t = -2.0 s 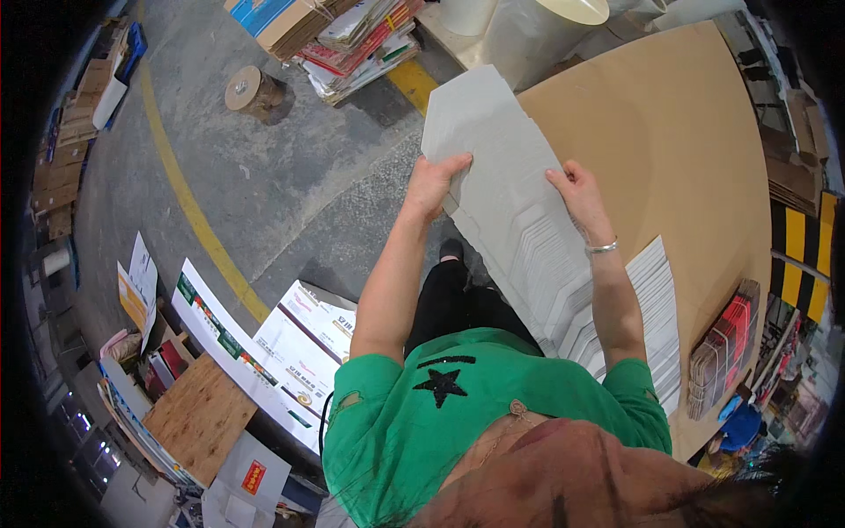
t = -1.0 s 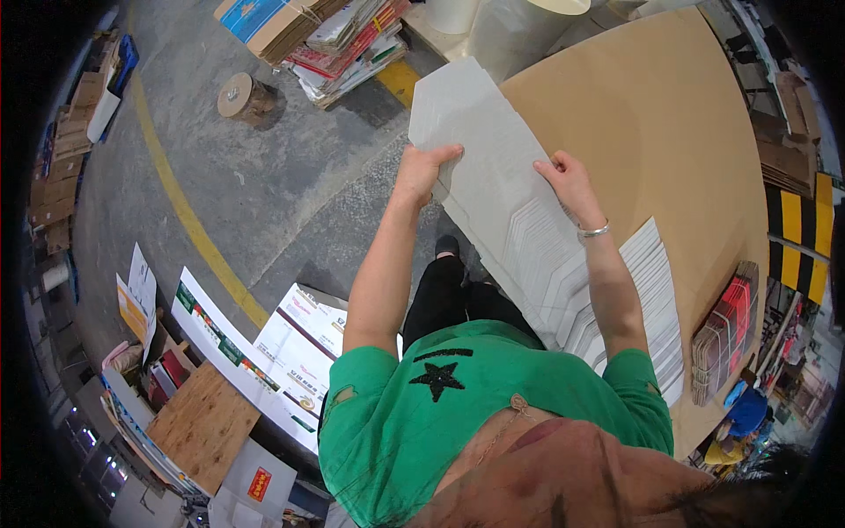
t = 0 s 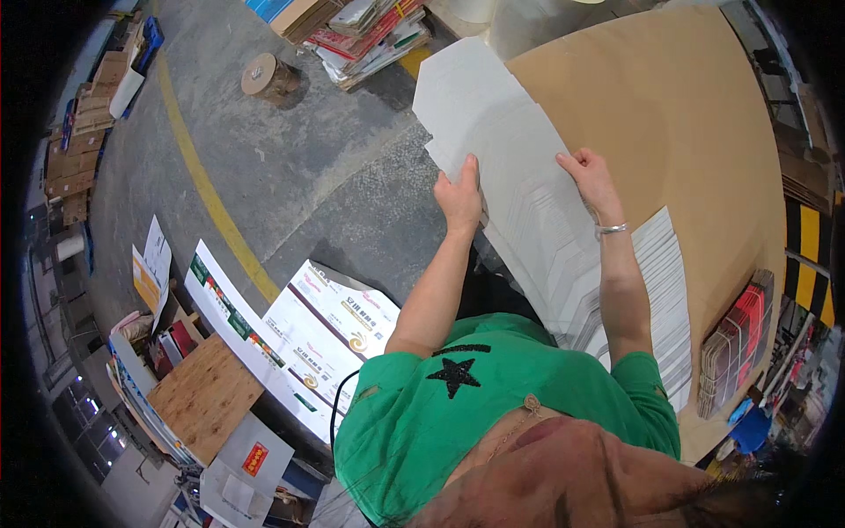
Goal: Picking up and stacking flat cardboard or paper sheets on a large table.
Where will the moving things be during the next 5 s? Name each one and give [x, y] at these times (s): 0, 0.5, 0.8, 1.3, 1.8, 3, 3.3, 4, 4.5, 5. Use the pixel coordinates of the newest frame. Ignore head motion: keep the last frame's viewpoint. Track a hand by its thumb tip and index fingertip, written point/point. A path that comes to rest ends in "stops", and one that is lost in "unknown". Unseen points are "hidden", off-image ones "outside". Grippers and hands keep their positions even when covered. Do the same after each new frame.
fanned stack of grey cardboard sheets: [512, 176] [511, 177] [514, 180] [514, 176] [515, 179] [523, 190] [525, 190] [527, 192] stops
left hand: [470, 158]/[464, 157] [472, 158]/[461, 156] [472, 156]/[463, 155] [472, 157]/[466, 154] [470, 157]/[464, 154] [485, 167]/[465, 161] [487, 167]/[466, 162] [486, 167]/[466, 164] [492, 167]/[463, 166] [499, 177]/[473, 170]
right hand: [559, 158]/[572, 169] [557, 157]/[572, 169] [557, 155]/[575, 166] [555, 158]/[570, 165] [558, 161]/[576, 173] [569, 174]/[581, 186] [569, 178]/[577, 187] [570, 176]/[573, 183] [573, 179]/[585, 190] [574, 183]/[583, 195]

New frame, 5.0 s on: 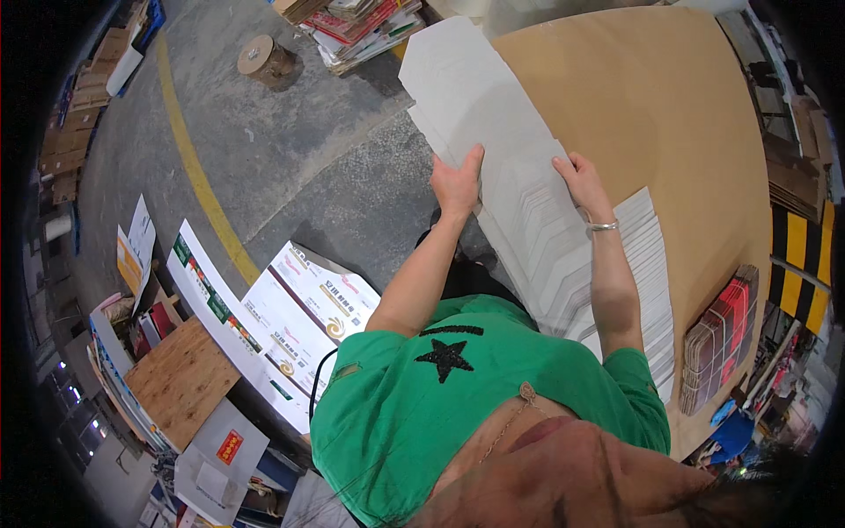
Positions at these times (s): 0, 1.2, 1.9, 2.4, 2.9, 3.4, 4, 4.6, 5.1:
fanned stack of grey cardboard sheets: [511, 169] [515, 179] [520, 183] [515, 185] [521, 185] [520, 186] [523, 200] [529, 195] [545, 219]
left hand: [480, 149]/[455, 143] [484, 156]/[468, 150] [485, 162]/[469, 155] [481, 157]/[462, 151] [484, 160]/[456, 155] [489, 165]/[460, 159] [489, 175]/[459, 168] [493, 175]/[475, 163] [500, 239]/[470, 209]
right hand: [555, 160]/[564, 173] [558, 166]/[560, 173] [562, 170]/[572, 184] [559, 167]/[566, 180] [559, 169]/[574, 185] [564, 180]/[576, 195] [568, 190]/[575, 203] [570, 185]/[570, 192] [613, 185]/[603, 210]

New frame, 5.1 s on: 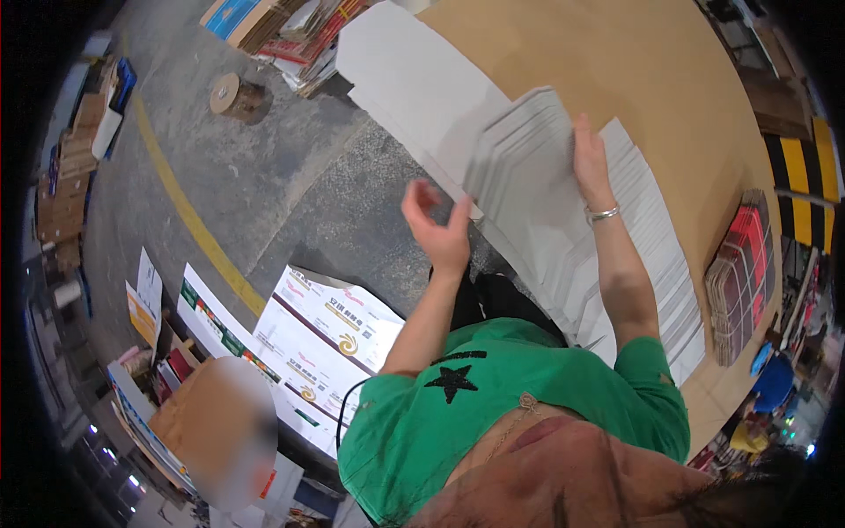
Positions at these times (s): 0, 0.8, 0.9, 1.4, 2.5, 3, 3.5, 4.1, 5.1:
fanned stack of grey cardboard sheets: [512, 172] [543, 241] [542, 239] [543, 236] [544, 240] [521, 224] [534, 219] [525, 218] [517, 216]
left hand: [468, 201]/[431, 179] [497, 221]/[488, 207] [498, 221]/[485, 192] [510, 225]/[495, 203] [503, 220]/[494, 202] [477, 196]/[462, 180] [491, 194]/[478, 178] [481, 204]/[466, 183] [464, 193]/[459, 189]
right hand: [572, 116]/[571, 147] [674, 267]/[680, 269] [671, 272]/[681, 274] [672, 276]/[683, 274] [671, 284]/[683, 283] [680, 280]/[686, 281] stops

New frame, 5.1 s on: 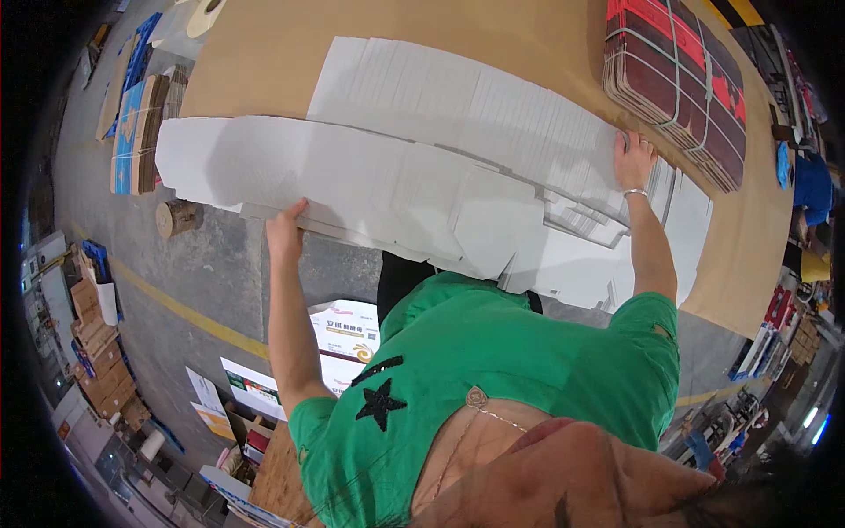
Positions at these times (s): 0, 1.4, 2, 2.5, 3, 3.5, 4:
fanned stack of grey cardboard sheets: [363, 182] [317, 162] [282, 152] [281, 150] [279, 152] [280, 148] [293, 150]
left hand: [296, 199]/[299, 197] [310, 190]/[308, 182] [254, 197]/[262, 203] [255, 176]/[266, 172] [254, 174]/[259, 173] [256, 172]/[261, 172] [269, 178]/[280, 179]
right hand: [619, 138]/[628, 135] [480, 77]/[480, 74] [293, 117]/[295, 116] [301, 109]/[309, 111] [301, 115]/[309, 114] [297, 116]/[309, 114] [312, 118]/[330, 109]

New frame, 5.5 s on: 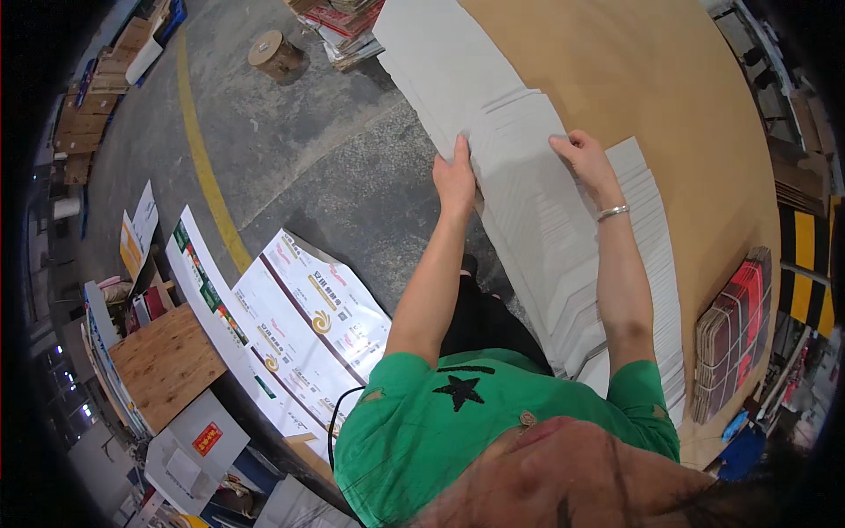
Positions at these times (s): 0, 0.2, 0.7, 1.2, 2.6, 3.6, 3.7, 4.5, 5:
fanned stack of grey cardboard sheets: [511, 158] [512, 155] [514, 160] [524, 188] [530, 211] [537, 218] [537, 219] [545, 229] [548, 239]
left hand: [461, 138]/[455, 141] [463, 141]/[460, 144] [467, 145]/[463, 146] [486, 198]/[466, 191] [496, 211]/[490, 206] [501, 215]/[494, 212] [500, 215]/[495, 212] [511, 222]/[497, 215] [512, 232]/[500, 225]
right hand: [554, 138]/[561, 151] [551, 143]/[556, 155] [555, 144]/[564, 161] [592, 181]/[592, 180] [581, 211]/[597, 227] [583, 218]/[598, 233] [584, 220]/[600, 235] [589, 231]/[600, 247] [589, 238]/[598, 249]

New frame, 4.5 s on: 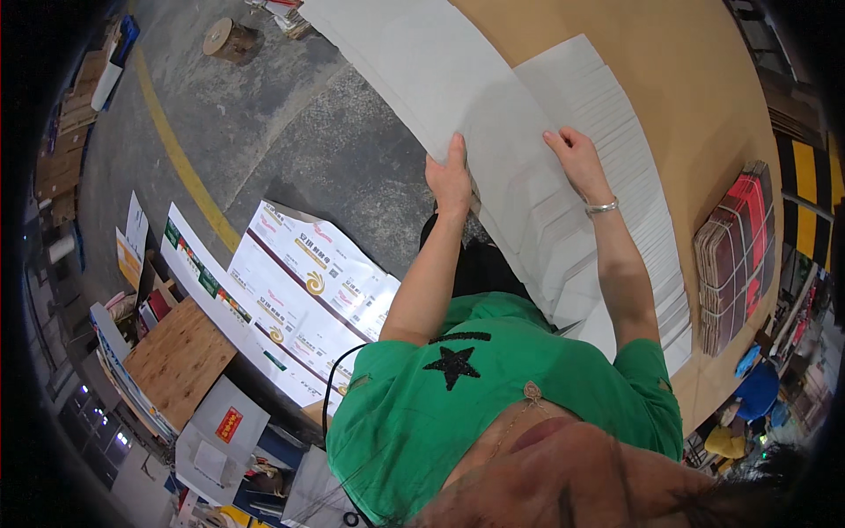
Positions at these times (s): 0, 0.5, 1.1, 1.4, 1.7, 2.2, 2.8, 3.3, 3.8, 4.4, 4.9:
fanned stack of grey cardboard sheets: [498, 139] [503, 148] [504, 145] [504, 144] [507, 145] [516, 154] [515, 155] [521, 154] [522, 156] stops
left hand: [457, 135]/[446, 133] [461, 145]/[452, 143] [472, 151]/[460, 147] [475, 151]/[463, 148] [477, 152]/[464, 150] [481, 157]/[464, 153] [477, 157]/[466, 151] [485, 156]/[464, 153] [486, 156]/[462, 151] [490, 159]/[461, 153] [495, 162]/[446, 156]
right hand: [548, 135]/[565, 151] [548, 141]/[562, 153] [554, 151]/[577, 163] [558, 152]/[580, 165] [558, 154]/[580, 166] [564, 163]/[581, 172] [564, 163]/[582, 173] [564, 165]/[582, 175] [566, 166]/[585, 176] [570, 173]/[587, 185] [570, 179]/[590, 190]

